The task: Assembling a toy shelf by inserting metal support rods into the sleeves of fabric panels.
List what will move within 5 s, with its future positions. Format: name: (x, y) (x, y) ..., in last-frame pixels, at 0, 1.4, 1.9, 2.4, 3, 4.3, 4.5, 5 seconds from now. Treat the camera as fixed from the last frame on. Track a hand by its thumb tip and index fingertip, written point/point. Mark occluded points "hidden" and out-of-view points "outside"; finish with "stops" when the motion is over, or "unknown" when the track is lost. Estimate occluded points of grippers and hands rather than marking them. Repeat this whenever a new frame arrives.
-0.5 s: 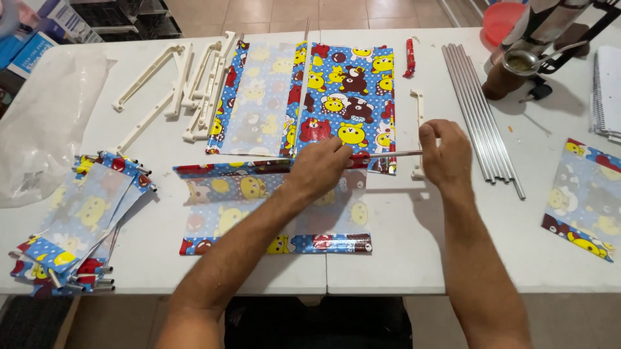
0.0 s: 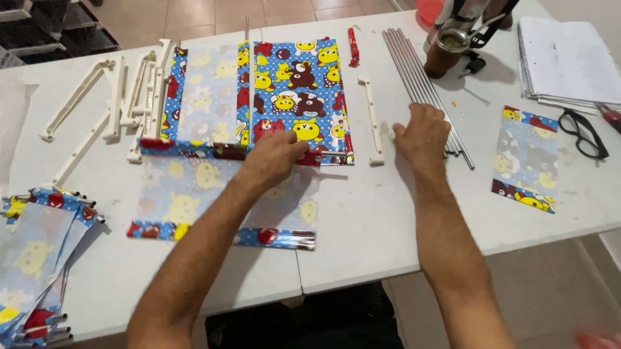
blue bear-print fabric panel: (228, 194) (212, 183) (211, 185) (201, 181) (205, 181) (258, 214) (256, 214) (256, 220)
silver metal rod: (332, 153) (318, 168) (319, 167) (314, 167) (312, 163) (358, 169) (355, 163) (353, 166)
silver metal rod: hidden (397, 237) (393, 233) (359, 239) (357, 238) (353, 242) (365, 244) (366, 252)
left hand: (298, 156)/(306, 153) (267, 239)/(268, 230) (268, 240)/(269, 228) (293, 236)/(283, 239) (239, 229)/(245, 230) (299, 246)/(300, 248) (297, 248)/(300, 250) (296, 252)/(298, 255)
right hand: (394, 127)/(408, 110) (435, 240)/(434, 234) (425, 237)/(426, 231) (386, 243)/(388, 236) (393, 243)/(393, 242) (348, 244)/(348, 227) (365, 197)/(374, 172) (351, 188)/(363, 159)

